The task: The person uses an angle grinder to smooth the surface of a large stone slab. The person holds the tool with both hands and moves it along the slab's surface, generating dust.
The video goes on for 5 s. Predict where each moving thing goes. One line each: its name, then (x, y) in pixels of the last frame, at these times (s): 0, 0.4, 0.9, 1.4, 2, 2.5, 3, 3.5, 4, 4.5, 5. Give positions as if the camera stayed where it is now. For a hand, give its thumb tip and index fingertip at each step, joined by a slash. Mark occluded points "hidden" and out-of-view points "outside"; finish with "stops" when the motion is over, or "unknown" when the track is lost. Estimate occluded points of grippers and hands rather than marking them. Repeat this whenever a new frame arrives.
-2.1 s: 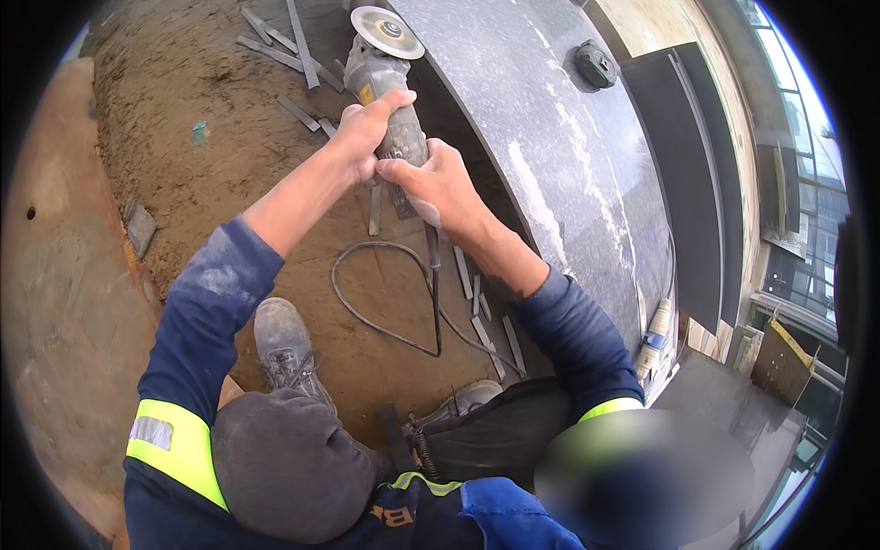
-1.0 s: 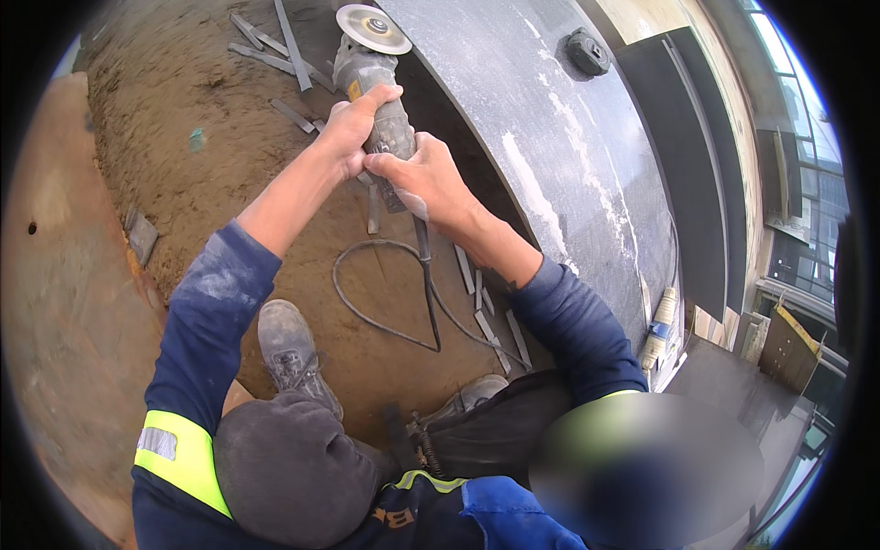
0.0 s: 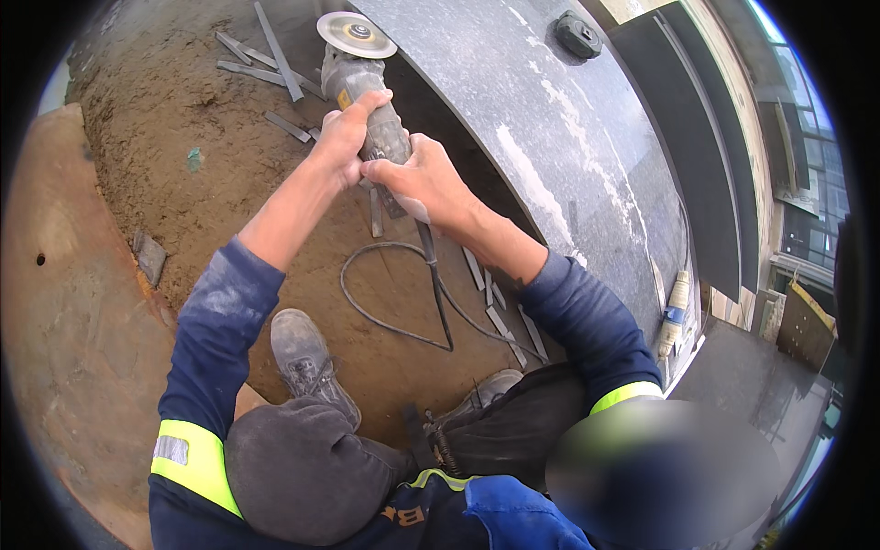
gray corded angle grinder: (369, 102) (360, 88) (361, 89) (377, 127) (369, 108) (364, 94) (362, 86) (383, 130) (383, 124) (375, 111) (371, 98)
left hand: (386, 93)/(387, 108) (379, 78)/(380, 91) (374, 81)/(378, 90) (393, 122)/(394, 131) (388, 104)/(389, 114) (383, 88)/(385, 96) (381, 76)/(381, 92) (407, 127)/(403, 138) (406, 121)/(407, 133) (398, 106)/(399, 120) (395, 91)/(395, 107)
right hand: (369, 171)/(379, 168) (357, 152)/(364, 150) (356, 155)/(364, 151) (381, 203)/(388, 194) (373, 184)/(380, 175) (369, 166)/(375, 162) (355, 151)/(363, 150) (388, 208)/(405, 196) (388, 200)/(402, 195) (380, 188)/(391, 185) (373, 168)/(391, 166)

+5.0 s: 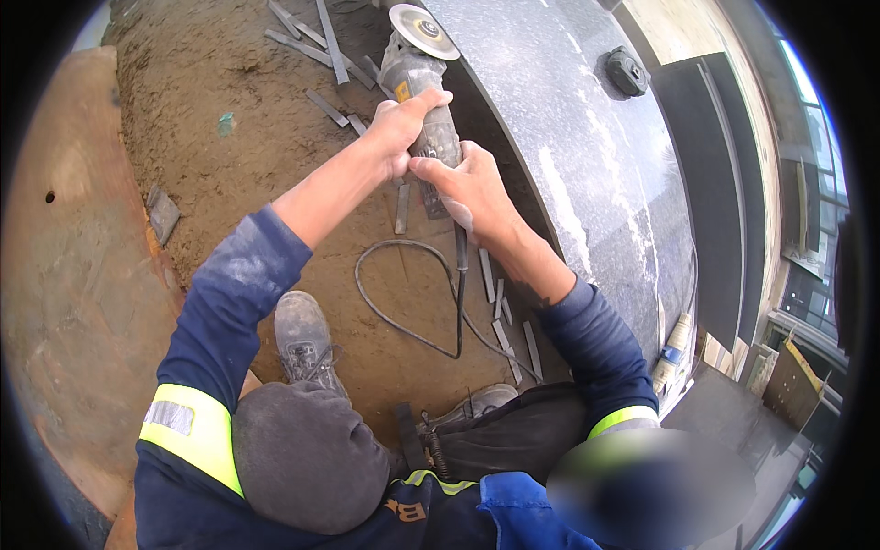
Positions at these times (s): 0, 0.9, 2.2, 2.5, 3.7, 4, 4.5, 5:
gray corded angle grinder: (421, 96) (427, 114) (425, 100) (423, 89) (442, 140) (438, 128) (432, 114) (428, 101)
left hand: (445, 94)/(440, 109) (454, 117)/(447, 128) (452, 102)/(446, 113) (449, 90)/(441, 102) (461, 141)/(458, 152) (461, 129)/(457, 142) (456, 113)/(451, 125) (451, 97)/(442, 107)
right hand: (414, 166)/(429, 167) (425, 189)/(438, 187) (424, 169)/(439, 169) (421, 154)/(434, 157) (442, 217)/(454, 213) (441, 207)/(452, 202) (433, 187)/(444, 184) (422, 164)/(437, 167)

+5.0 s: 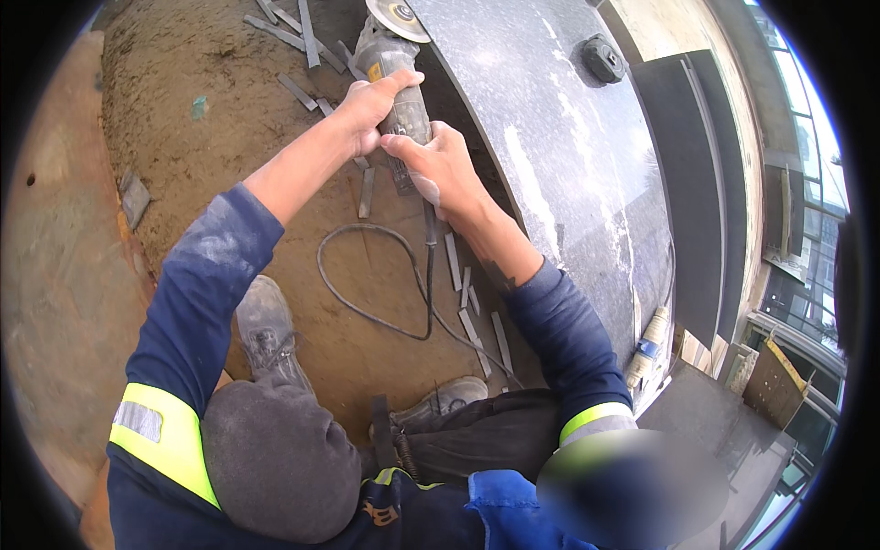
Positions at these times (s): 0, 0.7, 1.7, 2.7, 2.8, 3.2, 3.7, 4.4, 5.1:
gray corded angle grinder: (395, 80) (403, 114) (404, 109) (399, 98) (403, 109) (411, 135) (411, 135) (402, 119) (398, 95)
left hand: (418, 77)/(411, 88) (430, 113)/(420, 123) (430, 110)/(421, 120) (425, 97)/(417, 109) (427, 110)/(419, 120) (436, 137)/(426, 147) (438, 139)/(427, 149) (429, 121)/(420, 134) (425, 90)/(416, 104)
right hand: (383, 141)/(400, 145) (400, 190)/(414, 187) (400, 182)/(416, 179) (390, 165)/(401, 169) (395, 182)/(407, 181) (405, 215)/(420, 211) (404, 214)/(419, 214) (393, 193)/(407, 193) (385, 156)/(398, 163)

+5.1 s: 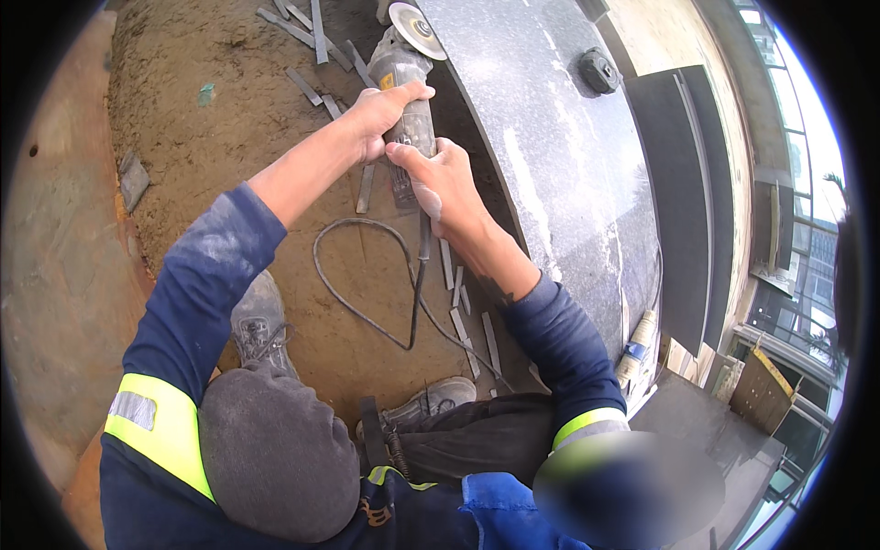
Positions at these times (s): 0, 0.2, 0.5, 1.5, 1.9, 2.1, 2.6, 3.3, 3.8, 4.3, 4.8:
gray corded angle grinder: (406, 92) (404, 84) (412, 114) (415, 125) (412, 111) (409, 105) (407, 98) (420, 148) (417, 127) (411, 105) (412, 112)
left hand: (431, 90)/(420, 103) (430, 85)/(419, 97) (435, 118)/(425, 127) (439, 127)/(427, 137) (436, 114)/(425, 123) (434, 110)/(423, 119) (433, 98)/(421, 110) (441, 152)/(432, 163) (439, 131)/(428, 142) (428, 108)/(420, 120) (429, 116)/(422, 127)
right hand: (391, 148)/(402, 157) (388, 141)/(400, 152) (399, 181)/(411, 186) (404, 198)/(420, 199) (400, 176)/(414, 182) (397, 170)/(413, 175) (396, 158)/(406, 165) (410, 225)/(423, 224) (405, 201)/(417, 201) (399, 173)/(411, 176) (401, 181)/(413, 182)

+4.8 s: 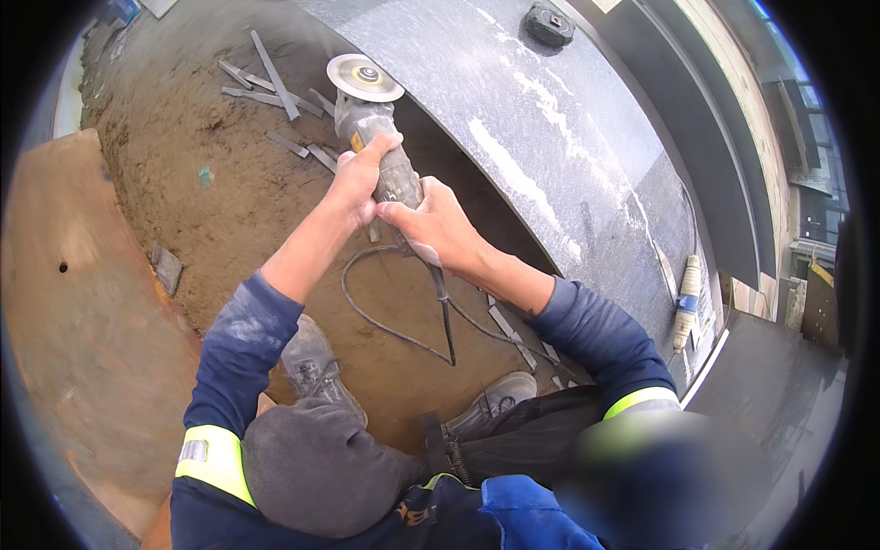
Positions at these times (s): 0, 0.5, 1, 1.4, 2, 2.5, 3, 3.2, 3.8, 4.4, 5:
gray corded angle grinder: (375, 139) (391, 169) (386, 159) (379, 147) (375, 133) (396, 174) (401, 174) (395, 166) (386, 148) (383, 141) (408, 186)
left hand: (396, 136)/(397, 147) (414, 168)/(411, 175) (409, 154)/(407, 165) (399, 139)/(400, 153) (393, 125)/(396, 137) (418, 168)/(414, 177) (421, 169)/(421, 180) (415, 162)/(416, 172) (406, 143)/(407, 156) (403, 133)/(402, 144) (430, 183)/(428, 193)
right hand: (381, 207)/(398, 202) (404, 248)/(420, 234) (394, 231)/(412, 224) (384, 214)/(403, 210) (376, 200)/(392, 200) (407, 248)/(424, 233) (412, 251)/(428, 239) (404, 240)/(421, 233) (395, 217)/(411, 213) (388, 205)/(403, 204) (419, 262)/(434, 251)

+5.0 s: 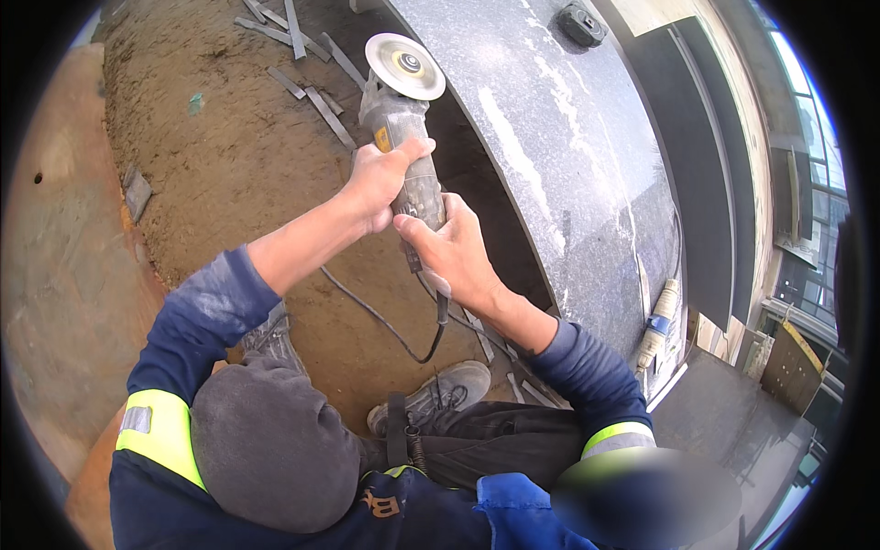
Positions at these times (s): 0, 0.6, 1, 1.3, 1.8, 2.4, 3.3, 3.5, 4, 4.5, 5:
gray corded angle grinder: (403, 139) (400, 123) (399, 114) (396, 108) (392, 93) (409, 148) (402, 124) (403, 116) (397, 100) (414, 155) (417, 157)
left hand: (427, 141)/(421, 153) (426, 127)/(418, 137) (421, 117)/(416, 129) (418, 110)/(414, 123) (417, 97)/(409, 108) (433, 150)/(428, 160) (426, 125)/(420, 137) (428, 120)/(420, 130) (423, 101)/(413, 113) (438, 158)/(431, 167) (443, 161)/(435, 170)
right hand: (399, 219)/(416, 212) (396, 200)/(414, 197) (393, 189)/(411, 185) (391, 179)/(409, 177) (384, 161)/(401, 164) (407, 229)/(424, 219) (399, 200)/(416, 196) (396, 190)/(414, 187) (389, 165)/(404, 170) (411, 236)/(426, 228) (415, 238)/(430, 228)

